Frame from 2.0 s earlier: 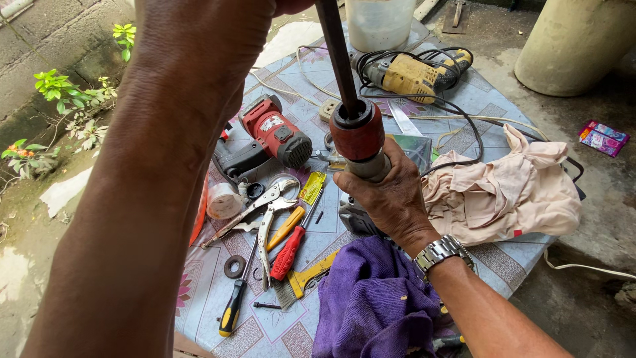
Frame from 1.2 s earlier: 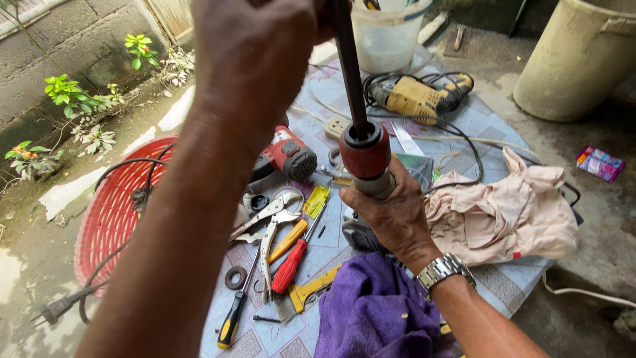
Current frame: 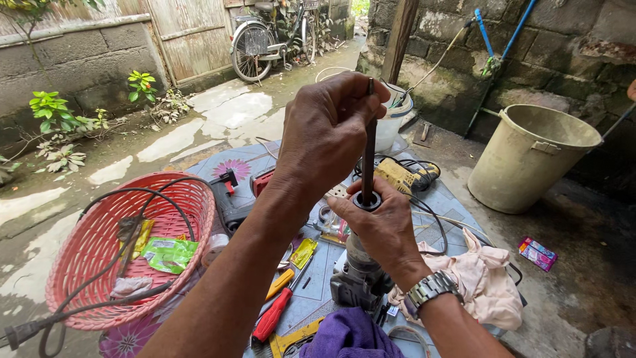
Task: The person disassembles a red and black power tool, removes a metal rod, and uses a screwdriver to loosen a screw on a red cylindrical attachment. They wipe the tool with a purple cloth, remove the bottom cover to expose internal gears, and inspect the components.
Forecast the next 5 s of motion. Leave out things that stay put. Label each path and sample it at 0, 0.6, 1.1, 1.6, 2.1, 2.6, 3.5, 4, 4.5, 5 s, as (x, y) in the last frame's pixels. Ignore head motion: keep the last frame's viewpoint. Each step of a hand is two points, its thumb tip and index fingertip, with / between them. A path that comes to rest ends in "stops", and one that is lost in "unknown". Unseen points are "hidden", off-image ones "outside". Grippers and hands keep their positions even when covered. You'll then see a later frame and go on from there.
long metal chisel rod: (370, 144) (376, 150) (373, 146) (373, 148) (378, 148) (377, 144) (377, 182) (390, 158) (337, 198) (295, 228)
left hand: (377, 99)/(385, 93) (385, 103)/(390, 97) (384, 114)/(389, 111) (382, 110)/(390, 116) (388, 106)/(393, 113) (391, 105)/(398, 110) (412, 90)/(405, 128) (399, 109)/(392, 147) (388, 92)/(399, 126) (309, 133)/(313, 160)
right hand: (331, 201)/(347, 198) (339, 205)/(350, 204) (339, 212)/(352, 212) (341, 212)/(354, 212) (343, 211)/(357, 211) (344, 209)/(357, 209) (339, 217)/(359, 218) (346, 217)/(361, 215) (347, 219)/(362, 212) (345, 218)/(357, 218)

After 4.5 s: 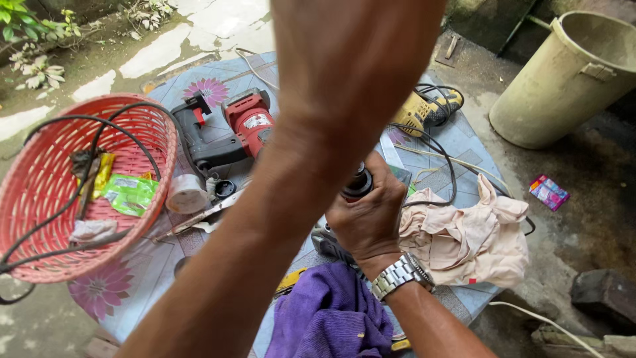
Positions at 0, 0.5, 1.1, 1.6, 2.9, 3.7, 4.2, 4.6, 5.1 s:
rotary hammer with red chuck sleeve: (346, 219) (343, 220) (338, 232) (340, 230) (340, 236) (341, 230) stops
long metal chisel rod: (277, 173) (242, 199) (274, 309) hidden (280, 318) stops
red-handled screwdriver: (261, 250) (261, 250) (261, 250) (261, 250) (222, 130) (300, 52) (336, 69) (362, 18) (379, 43)
left hand: outside/(404, 43) (276, 53)/(286, 92) (311, 226)/(300, 229) (299, 262)/(297, 255) (192, 92)/(152, 90) outside outside (416, 2)/outside (439, 33)/outside
right hand: (327, 174)/(346, 166) (325, 172)/(340, 172) (320, 174)/(339, 175) (320, 171)/(337, 170) (320, 172)/(338, 169) (316, 172)/(336, 168) stops

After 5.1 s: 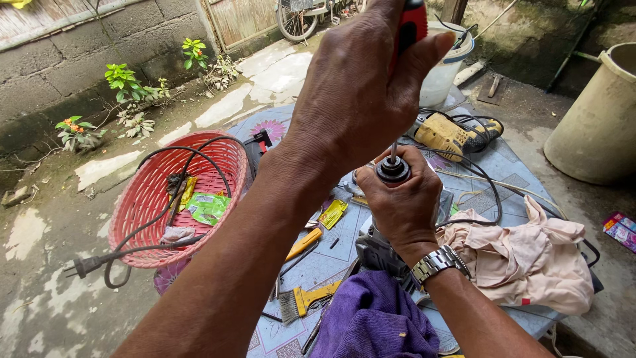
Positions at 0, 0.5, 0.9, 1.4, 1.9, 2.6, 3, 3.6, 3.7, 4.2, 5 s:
red-handled screwdriver: (405, 60) (388, 94) (376, 83) (388, 64) (402, 54) (378, 61) (383, 57) (338, 62) (343, 64) (379, 66) (352, 68)
left hand: (441, 41)/(410, 10) (426, 43)/(397, 6) (400, 17)/(376, 4) (425, 28)/outside (437, 40)/(409, 8) (413, 33)/outside (420, 24)/(388, 4) outside outside (413, 30)/outside outside/(329, 1)

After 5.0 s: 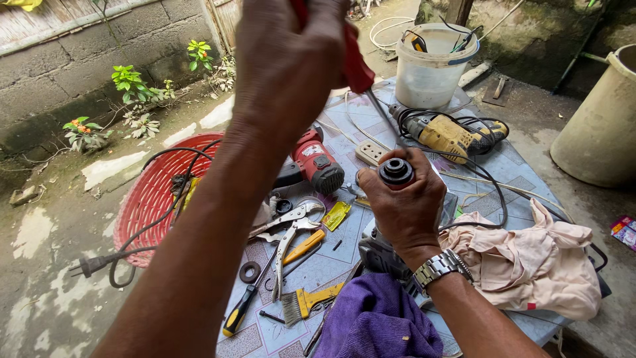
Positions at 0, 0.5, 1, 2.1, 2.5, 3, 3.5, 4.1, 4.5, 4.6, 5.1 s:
rotary hammer with red chuck sleeve: (389, 222) (382, 223) (370, 229) (337, 248) (331, 253) (329, 253) (332, 246) (337, 246) (335, 246) stops
red-handled screwdriver: (356, 70) (293, 122) (281, 135) (306, 173) (308, 187) (316, 190) (314, 207) (321, 214) (319, 220) stops
left hand: outside/(333, 3) (246, 67)/(254, 83) (237, 76)/(246, 91) (301, 98)/(303, 111) (308, 114)/(309, 124) (324, 118)/(322, 130) (332, 147)/(329, 135) (343, 164)/(340, 149) (342, 171)/(340, 159) (341, 171)/(338, 161) (340, 170)/(336, 165)
right hand: (363, 170)/(383, 166) (356, 173)/(378, 165) (341, 186)/(364, 172) (304, 233)/(325, 213) (302, 244)/(317, 224) (302, 247)/(315, 230) (309, 237)/(324, 225) (319, 239)/(329, 222) stops

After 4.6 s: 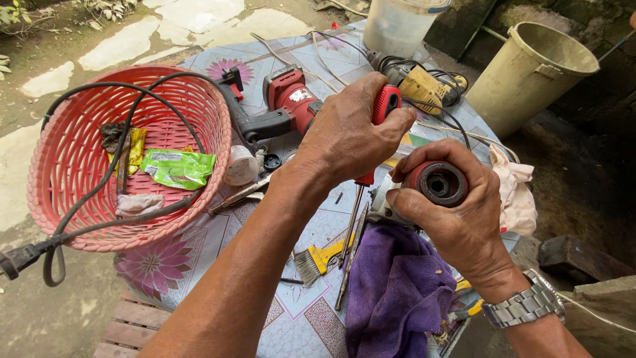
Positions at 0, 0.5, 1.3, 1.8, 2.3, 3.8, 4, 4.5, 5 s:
rotary hammer with red chuck sleeve: (413, 195) (415, 191) (413, 190) (417, 188) (421, 188) (418, 175) (422, 176) (430, 178) (435, 181)
red-handled screwdriver: (368, 173) (365, 172) (365, 174) (382, 165) (406, 154) outside outside outside outside
right hand: (396, 196)/(408, 172) (399, 194)/(409, 170) (401, 190)/(410, 169) (404, 181)/(413, 165) (400, 178)/(413, 162) (396, 147)/(407, 133) (398, 144)/(413, 129) (407, 136)/(421, 124) (405, 135)/(426, 121)

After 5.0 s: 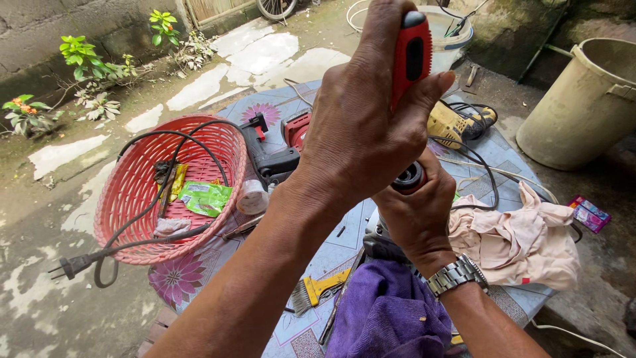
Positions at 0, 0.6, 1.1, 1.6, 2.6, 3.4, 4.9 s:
rotary hammer with red chuck sleeve: (396, 217) (400, 208) (398, 210) (403, 208) (409, 208) (421, 203) (418, 204)
red-handled screwdriver: (410, 78) (348, 73) (281, 148) (302, 220) (306, 246) hidden (351, 256)
left hand: (445, 81)/outside outside/(301, 7) (247, 98)/(238, 112) (288, 182)/(274, 195) (286, 239)/(274, 254) (391, 214)/(377, 175) (446, 210)/(415, 172)
right hand: (365, 174)/(390, 161) (377, 163)/(394, 156) (377, 161)/(396, 154) (376, 166)/(396, 151) (379, 161)/(408, 150) (385, 166)/(414, 145) (385, 179)/(407, 155)

